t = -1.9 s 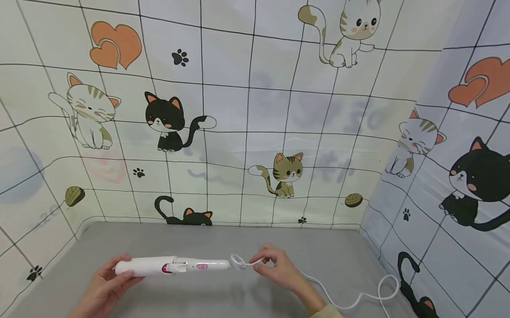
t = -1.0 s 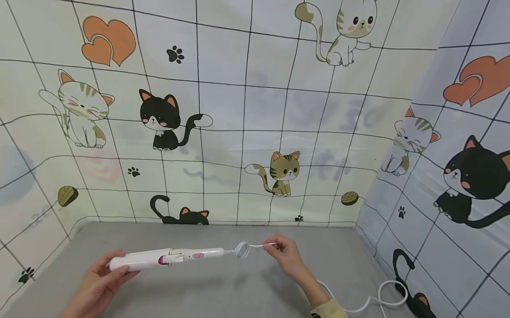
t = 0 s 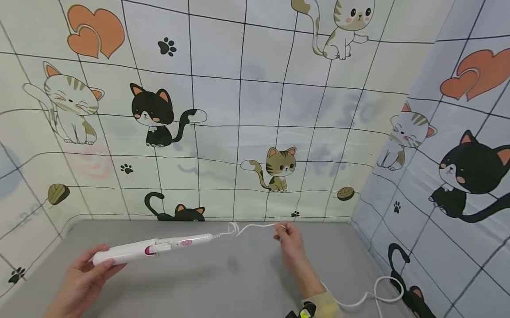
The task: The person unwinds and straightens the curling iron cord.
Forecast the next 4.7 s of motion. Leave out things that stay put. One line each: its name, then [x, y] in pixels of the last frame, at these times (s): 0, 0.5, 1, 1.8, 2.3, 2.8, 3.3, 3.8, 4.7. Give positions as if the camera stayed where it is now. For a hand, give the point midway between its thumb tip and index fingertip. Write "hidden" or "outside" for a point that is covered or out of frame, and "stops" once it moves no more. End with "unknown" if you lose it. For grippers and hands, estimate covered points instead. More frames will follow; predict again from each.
white and pink curling iron: [154, 247] [137, 254] [139, 256] [140, 260] [137, 255] [128, 253] [117, 253] stops
white power cord with plug: [270, 225] [267, 240] [257, 238] [246, 257] [258, 246] [268, 237] [270, 236] [264, 245] [255, 265]
left hand: [111, 255] [92, 261] [96, 261] [96, 262] [93, 258] [82, 255] [73, 259] [71, 257] [68, 258]
right hand: [277, 226] [273, 236] [266, 233] [247, 256] [262, 246] [275, 238] [279, 238] [270, 233] [240, 244]

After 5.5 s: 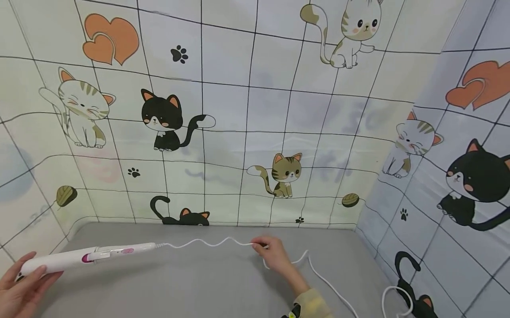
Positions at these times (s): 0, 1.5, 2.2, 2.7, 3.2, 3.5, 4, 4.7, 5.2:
white and pink curling iron: [90, 256] hidden hidden [102, 260] stops
right hand: [255, 244] [283, 264] [333, 276] [373, 295] [383, 310] [381, 312] [384, 312] [380, 301] [370, 270]

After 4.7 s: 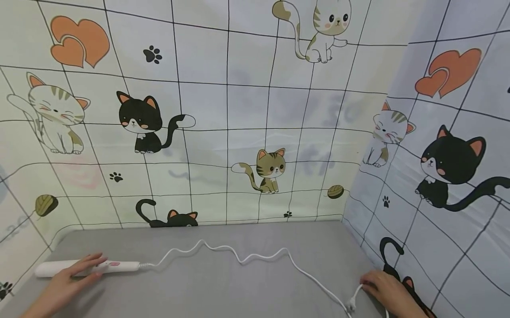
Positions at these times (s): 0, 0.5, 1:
right hand: [366, 289] [355, 260] [341, 250]

